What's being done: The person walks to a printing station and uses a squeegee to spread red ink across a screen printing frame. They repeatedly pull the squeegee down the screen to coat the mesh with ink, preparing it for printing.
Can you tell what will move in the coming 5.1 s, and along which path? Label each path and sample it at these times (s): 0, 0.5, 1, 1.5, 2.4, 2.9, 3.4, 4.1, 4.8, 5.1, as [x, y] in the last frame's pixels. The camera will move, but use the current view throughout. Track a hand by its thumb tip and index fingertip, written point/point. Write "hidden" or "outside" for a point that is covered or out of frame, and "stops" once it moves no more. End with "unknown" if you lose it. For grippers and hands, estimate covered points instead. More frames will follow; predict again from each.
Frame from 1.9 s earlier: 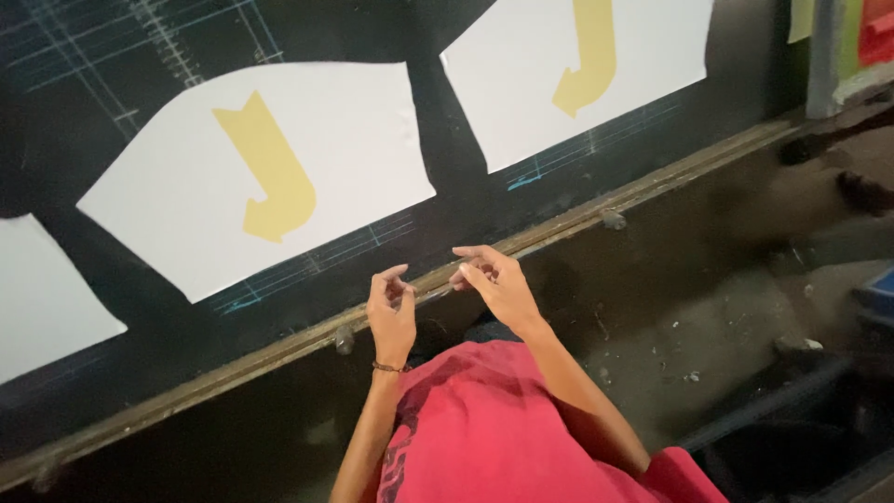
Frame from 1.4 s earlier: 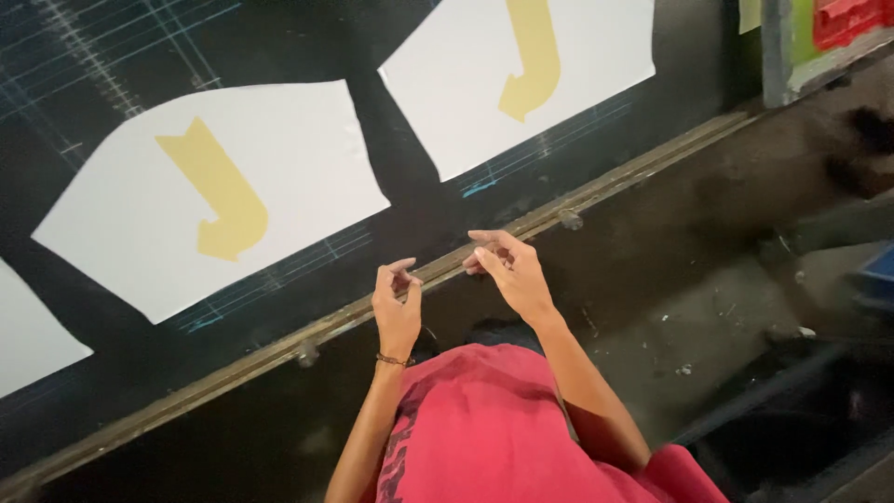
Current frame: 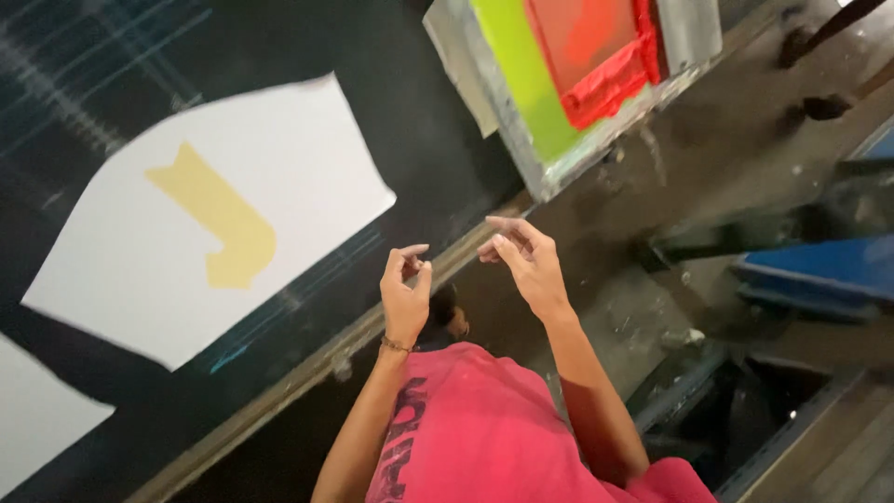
metal screen printing frame with green mesh: [580, 42] [580, 42] [580, 42] [580, 42] [580, 42] [514, 7] outside [524, 33] [526, 29] outside
metal squeegee with red-inked blade: [684, 31] [684, 31] [684, 31] [684, 31] [665, 21] [680, 1] outside [693, 3] [691, 10] outside
left hand: [423, 263]/[423, 249] [509, 160]/[505, 156] [625, 78]/[629, 75] [647, 71]/[650, 66] [546, 109]/[542, 100] [520, 135]/[488, 125] [516, 126]/[487, 128] [515, 126]/[496, 131] [512, 133]/[496, 136] [512, 95]/[490, 92]
right hand: [496, 239]/[485, 221] [577, 133]/[568, 119] [690, 44]/[676, 32] [702, 32]/[693, 16] [670, 47]/[690, 38] [683, 17]/[686, 4] outside/[707, 2] [693, 25]/[711, 44] [694, 30]/[710, 49] outside

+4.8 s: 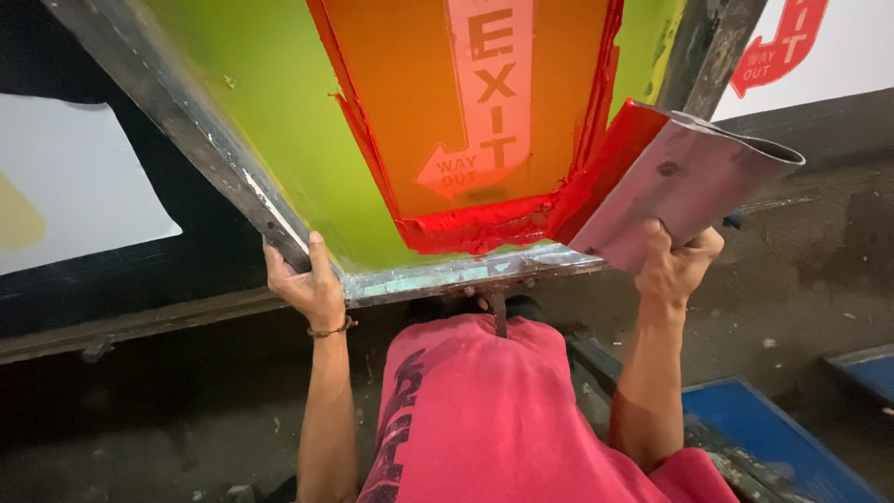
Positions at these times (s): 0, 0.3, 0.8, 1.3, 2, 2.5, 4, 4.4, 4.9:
metal screen printing frame with green mesh: [433, 70] [439, 13] [431, 31] [419, 12] [419, 12] [420, 15] [422, 59] [425, 52] [430, 46]
metal squeegee with red-inked blade: [670, 189] [714, 154] [655, 159] [654, 157] [647, 143] [657, 149] [670, 158] [672, 160] [675, 164]
left hand: [313, 231]/[292, 222] [295, 209]/[264, 190] [312, 202]/[271, 183] [482, 141]/[473, 89] [484, 121]/[481, 59] [296, 147]/[225, 142] [284, 192]/[254, 181] [283, 193]/[253, 185] [296, 198]/[259, 195]
right hand: [651, 219]/[656, 250] [673, 181]/[683, 206] [629, 171]/[642, 200] [625, 166]/[640, 195] [641, 163]/[636, 156] [631, 161]/[644, 190] [647, 193]/[660, 227] [652, 199]/[674, 229] [654, 191]/[646, 219]

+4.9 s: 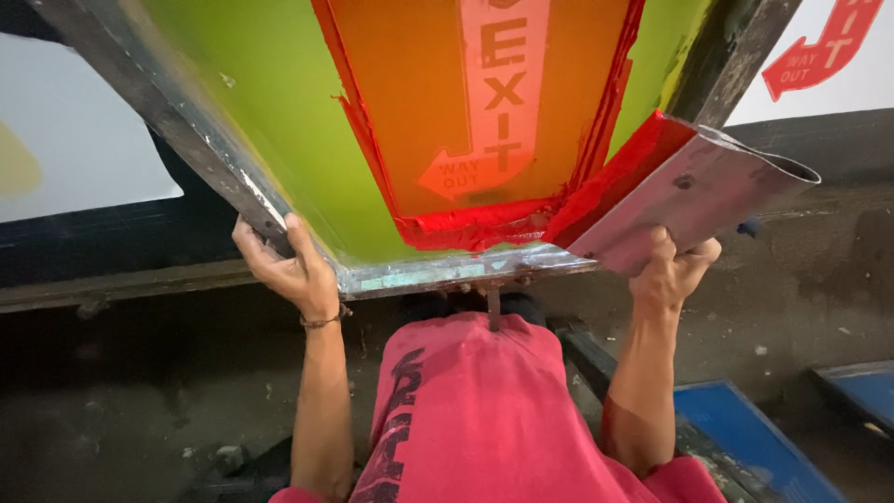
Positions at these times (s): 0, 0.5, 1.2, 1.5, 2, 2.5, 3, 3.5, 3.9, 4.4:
metal screen printing frame with green mesh: [440, 63] [442, 59] [433, 66] [460, 61] [437, 40] [415, 30] [409, 47] [421, 42] [419, 48] [411, 40]
metal squeegee with red-inked blade: [684, 196] [679, 194] [667, 197] [689, 223] [704, 214] [703, 227] [650, 187] [635, 170] [642, 176] [637, 200]
left hand: [294, 214]/[256, 210] [294, 213]/[256, 205] [301, 217]/[256, 206] [310, 214]/[260, 205] [294, 223]/[235, 215] [281, 195]/[220, 181] [272, 176]/[216, 162] [280, 169]/[225, 151] [287, 193]/[231, 177] [294, 182]/[246, 174]
right hand: [661, 221]/[650, 245] [657, 220]/[650, 251] [639, 218]/[644, 237] [662, 235]/[665, 256] [673, 225]/[677, 251] [661, 229]/[667, 252] [619, 196]/[625, 221] [612, 177]/[617, 204] [618, 186]/[623, 214] [616, 201]/[622, 229]

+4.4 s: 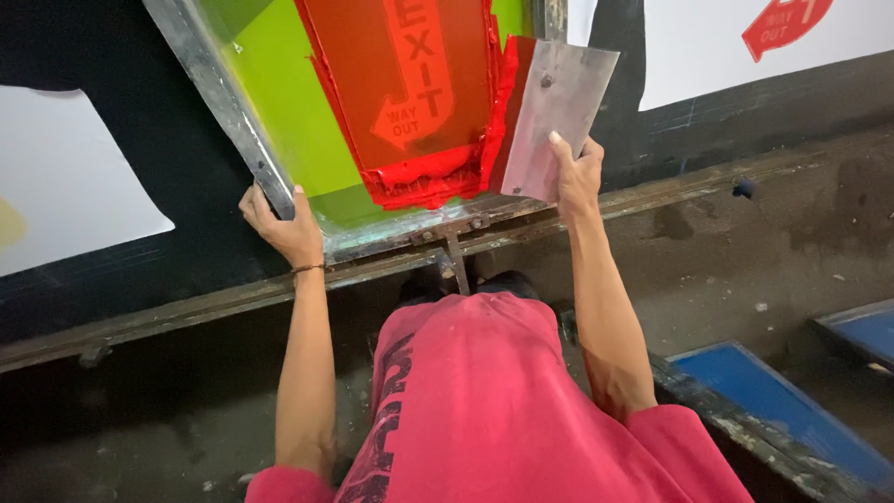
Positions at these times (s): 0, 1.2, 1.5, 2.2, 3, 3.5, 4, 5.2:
metal squeegee with red-inked blade: [553, 122] [519, 141] [531, 154] [603, 153] [597, 134] [553, 120] [568, 102] [593, 130]
left hand: [298, 189]/[260, 180] [316, 216]/[286, 201] [348, 224]/[335, 202] [528, 209]/[532, 194] [527, 206]/[521, 192] [318, 208]/[278, 196] [300, 193]/[260, 177] [286, 204]/[251, 186]
right hand: [538, 125]/[552, 151] [531, 157]/[527, 169] [539, 168]/[526, 179] [621, 174]/[613, 171] [602, 150]/[609, 158] [538, 147]/[552, 152] [542, 120]/[563, 129] [582, 166]/[618, 150]

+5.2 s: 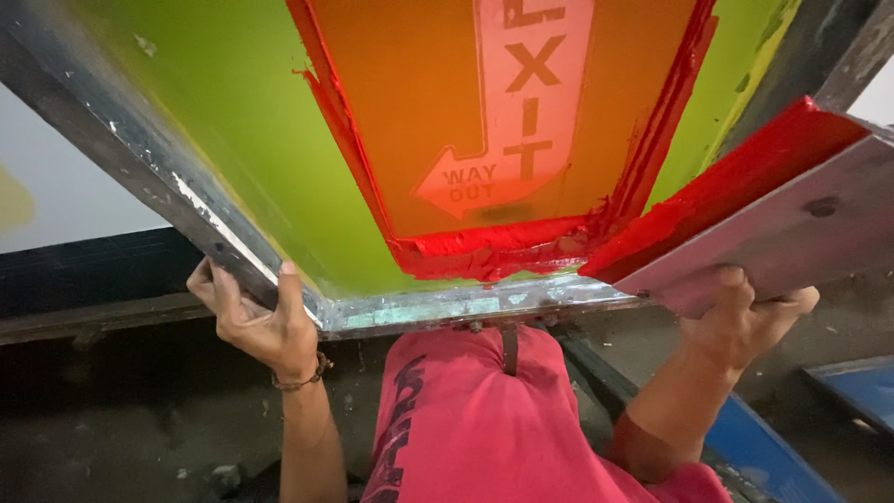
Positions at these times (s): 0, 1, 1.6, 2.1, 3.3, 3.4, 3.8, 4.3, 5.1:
metal screen printing frame with green mesh: [454, 91] [467, 49] [445, 60] [437, 48] [433, 40] [431, 37] [434, 51] [437, 77] [438, 89]
metal squeegee with red-inked blade: [761, 217] [807, 99] [730, 138] [715, 128] [702, 139] [704, 135] [708, 142] [680, 134] [536, 208]
left hand: [283, 263]/[230, 238] [269, 185]/[203, 167] [292, 183]/[234, 162] [287, 181]/[232, 160] [295, 180]/[227, 160] [291, 178]/[227, 160] [288, 176]/[234, 160] [282, 175]/[234, 160] [425, 229]/[366, 230]
right hand: [729, 274]/[791, 258] [762, 150]/[798, 126] [673, 159]/[688, 174] [670, 147]/[699, 152] [656, 158]/[670, 184] [660, 159]/[673, 185] [672, 154]/[679, 176] [680, 160]/[674, 143] [585, 221]/[589, 216]

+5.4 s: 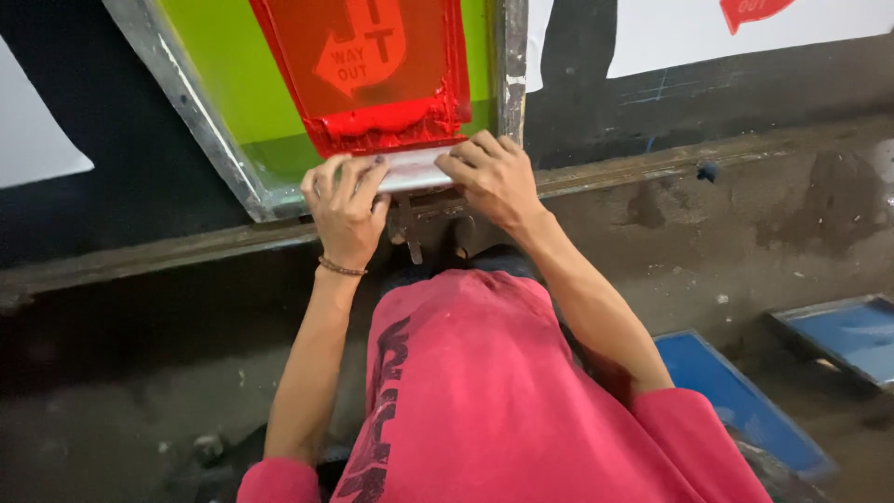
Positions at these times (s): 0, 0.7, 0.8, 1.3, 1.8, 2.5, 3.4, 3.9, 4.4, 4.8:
metal squeegee with red-inked blade: [408, 168] [391, 184] [387, 184] [385, 170] [389, 160] [388, 166] [382, 147] outside outside [376, 118]
left hand: [386, 182]/[382, 166] [366, 195]/[355, 183] [362, 194]/[353, 185] [351, 187]/[352, 183] [361, 176]/[358, 171] [354, 185]/[356, 180] [337, 160]/[337, 150] unknown
right hand: [449, 164]/[444, 166] [445, 174]/[436, 179] [438, 172]/[431, 176] [423, 164]/[420, 165] [433, 149]/[426, 149] [427, 158]/[425, 160] [436, 131]/[439, 138] outside outside [417, 100]/[425, 107]

